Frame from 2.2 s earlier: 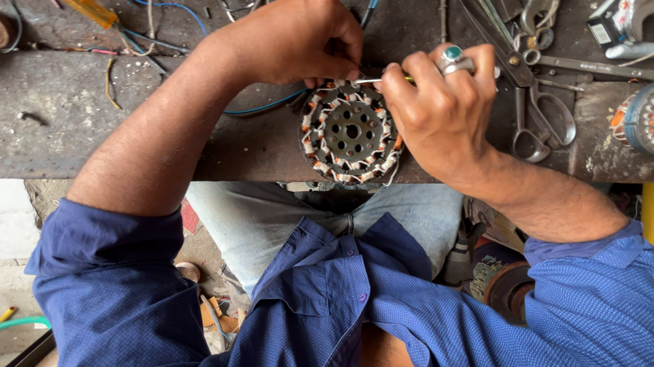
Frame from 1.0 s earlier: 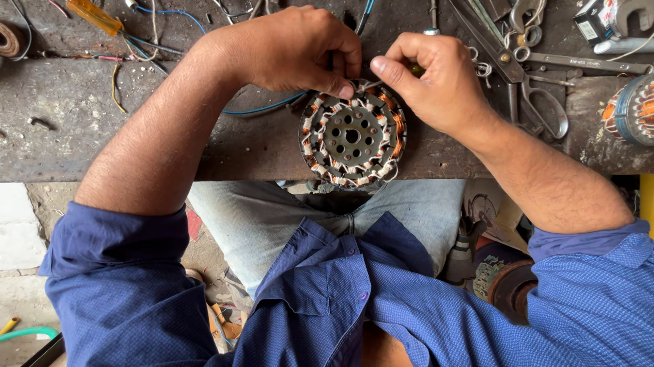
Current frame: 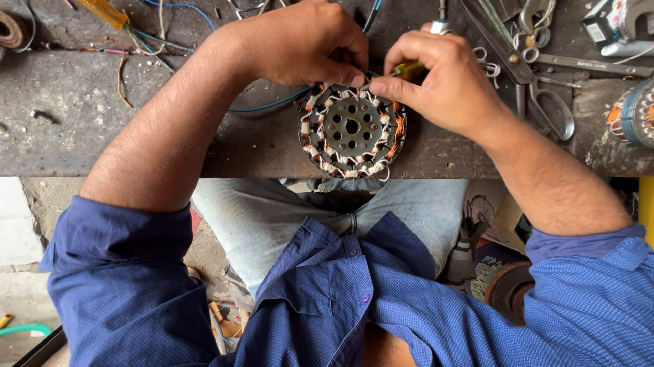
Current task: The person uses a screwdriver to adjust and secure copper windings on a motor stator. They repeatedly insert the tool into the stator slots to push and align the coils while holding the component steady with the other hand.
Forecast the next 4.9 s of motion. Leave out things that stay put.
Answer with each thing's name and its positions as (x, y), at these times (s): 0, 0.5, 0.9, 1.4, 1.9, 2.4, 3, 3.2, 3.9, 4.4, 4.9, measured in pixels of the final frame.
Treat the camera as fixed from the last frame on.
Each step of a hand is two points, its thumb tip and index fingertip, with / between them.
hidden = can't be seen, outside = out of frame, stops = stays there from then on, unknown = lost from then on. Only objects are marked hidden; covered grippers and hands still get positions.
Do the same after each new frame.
round motor stator with copper windings and white lacing: (352, 126) (353, 129) (352, 127) (353, 128) (353, 125) (356, 124) (357, 119) (356, 121) (359, 119) (362, 118) (366, 110)
small yellow-handled screwdriver: (405, 70) (412, 63) (409, 57) (411, 62) (409, 61) (410, 62) (416, 48) (412, 54) (422, 50) (428, 43) (439, 35)
left hand: (359, 85)/(358, 74) (361, 89)/(358, 74) (359, 90)/(354, 73) (354, 84)/(361, 70) (359, 80)/(375, 59) (354, 78)/(378, 58) (365, 74)/(373, 60) (368, 70)/(372, 58) (367, 59)/(367, 47) (368, 78)/(368, 61) (373, 52)/(367, 50)
right hand: (370, 89)/(394, 80) (375, 77)/(393, 74) (373, 67)/(394, 58) (387, 85)/(394, 64) (380, 77)/(401, 65) (382, 74)/(407, 56) (382, 55)/(402, 53) (378, 68)/(399, 58) (386, 68)/(405, 58) (394, 49)/(409, 46) (409, 32)/(419, 45)

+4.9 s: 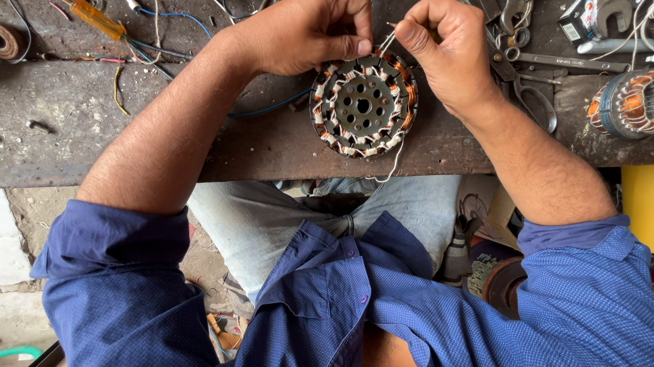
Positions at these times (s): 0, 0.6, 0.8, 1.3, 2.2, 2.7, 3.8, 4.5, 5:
round motor stator with copper windings and white lacing: (363, 106) (362, 106) (361, 105) (360, 105) (362, 124) (364, 124) (353, 121) (355, 117) (354, 116)
small yellow-handled screwdriver: (429, 34) (429, 38) (428, 37) (424, 36) (401, 67) (409, 60) (398, 61) (398, 52) (415, 35)
left hand: (368, 51)/(362, 49) (359, 72)/(357, 45) (355, 68)/(359, 42) (357, 68)/(356, 44) (362, 74)/(372, 65) (363, 81)/(371, 64) (349, 67)/(353, 57) (354, 53)/(355, 43) (354, 45)/(354, 34)
right hand: (401, 31)/(410, 44) (393, 38)/(405, 45) (394, 37)/(406, 45) (392, 43)/(409, 43) (377, 77)/(397, 62) (381, 75)/(402, 57) (385, 80)/(395, 54) (380, 66)/(390, 37) (393, 49)/(405, 29)

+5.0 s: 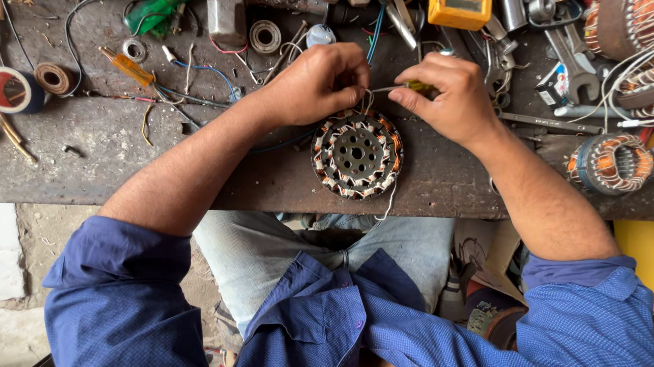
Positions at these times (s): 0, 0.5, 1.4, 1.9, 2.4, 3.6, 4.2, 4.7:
small yellow-handled screwdriver: (411, 87) (416, 78) (418, 96) (416, 99) (403, 103) (416, 105) (438, 78) (417, 94)
left hand: (357, 93)/(358, 85) (365, 106)/(361, 99) (355, 100)/(375, 82) (353, 94)/(354, 85) (357, 106)/(363, 95) (351, 112)/(359, 108) (356, 113)/(365, 101) (363, 109)/(364, 101)
right hand: (392, 98)/(402, 81) (393, 88)/(406, 75) (387, 103)/(402, 84) (391, 107)/(404, 91) (378, 104)/(375, 90) (392, 109)/(390, 108) (411, 67)/(407, 61) (398, 91)/(411, 81)

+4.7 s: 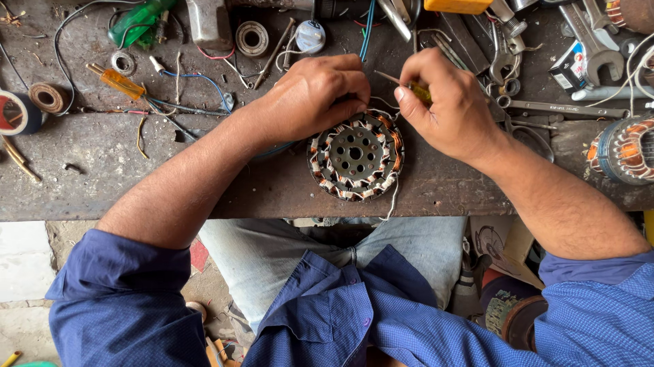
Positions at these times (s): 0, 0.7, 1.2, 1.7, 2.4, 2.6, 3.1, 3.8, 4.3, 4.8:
small yellow-handled screwdriver: (416, 91) (413, 117) (398, 114) (393, 114) (424, 94) (437, 80) (421, 69) (428, 100) (421, 98) (434, 80)
left hand: (359, 109)/(359, 101) (354, 109)/(358, 103) (353, 111)/(354, 105) (345, 114)/(356, 103) (355, 115)/(365, 104) (356, 114)/(361, 106) (356, 114)/(364, 102) (361, 112)/(363, 98) (357, 112)/(358, 98) (355, 79)/(352, 64)
right hand: (395, 87)/(409, 77) (391, 119)/(389, 109) (382, 118)/(389, 111) (377, 118)/(393, 117) (393, 90)/(406, 88) (412, 77)/(433, 69) (412, 78)/(410, 59) (398, 122)/(413, 96) (396, 116)/(414, 92) (410, 77)/(423, 70)

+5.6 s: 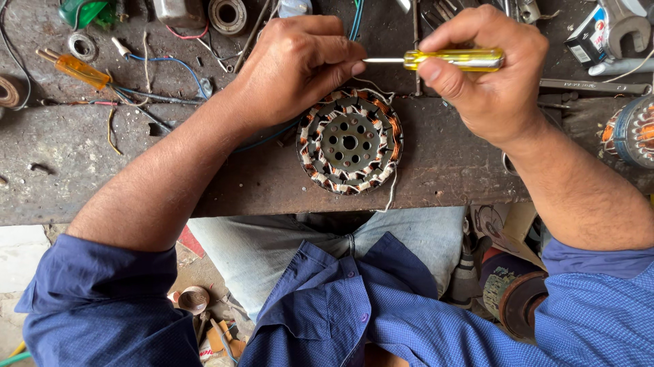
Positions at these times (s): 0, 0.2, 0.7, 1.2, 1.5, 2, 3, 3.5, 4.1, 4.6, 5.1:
small yellow-handled screwdriver: (429, 60) (434, 75) (413, 76) (416, 77) (419, 77) (421, 76) (419, 77) (417, 81) (395, 82) (398, 86) (405, 85)
left hand: (354, 69)/(355, 59) (352, 69)/(345, 64) (350, 81)/(345, 72) (346, 89)/(348, 82) (342, 91)/(344, 84) (338, 91)/(341, 83) (336, 93)/(339, 85) (343, 91)/(347, 84) (336, 89)/(342, 80) (336, 93)/(345, 81) (344, 108)/(357, 86)
right hand: (425, 68)/(432, 56) (430, 60)/(444, 72) (404, 70)/(417, 74) (397, 84)/(397, 72) (392, 89)/(401, 76) (391, 87)/(401, 76) (388, 87)/(398, 76) (387, 92)/(397, 79) (379, 99)/(385, 76) (370, 104)/(386, 86) (369, 100)/(391, 87)

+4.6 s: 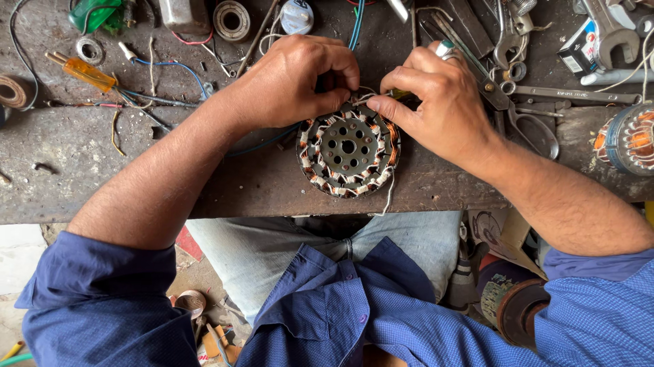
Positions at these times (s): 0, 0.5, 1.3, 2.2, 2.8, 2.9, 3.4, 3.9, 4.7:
round motor stator with copper windings and white lacing: (348, 147) (352, 153) (348, 144) (352, 157) (377, 223) (398, 229) (437, 258) (411, 283) (414, 264)
small yellow-handled screwdriver: (399, 93) (406, 92) (411, 132) (418, 134) (455, 215) (472, 214) (499, 249) (472, 185) (481, 179)
left hand: (339, 99)/(348, 87) (346, 113)/(360, 92) (360, 162)/(340, 109) (365, 190)/(341, 109) (390, 268)/(387, 183) (405, 278)/(407, 188) (489, 284)/(483, 188) (433, 258)/(415, 180) (390, 223)/(377, 204)
right hand: (371, 109)/(387, 92) (370, 105)/(391, 94) (393, 131)/(394, 113) (406, 125)/(412, 111) (435, 209)/(447, 186) (450, 216)/(464, 194) (515, 242)/(542, 213) (468, 192)/(504, 158) (505, 180)/(519, 170)

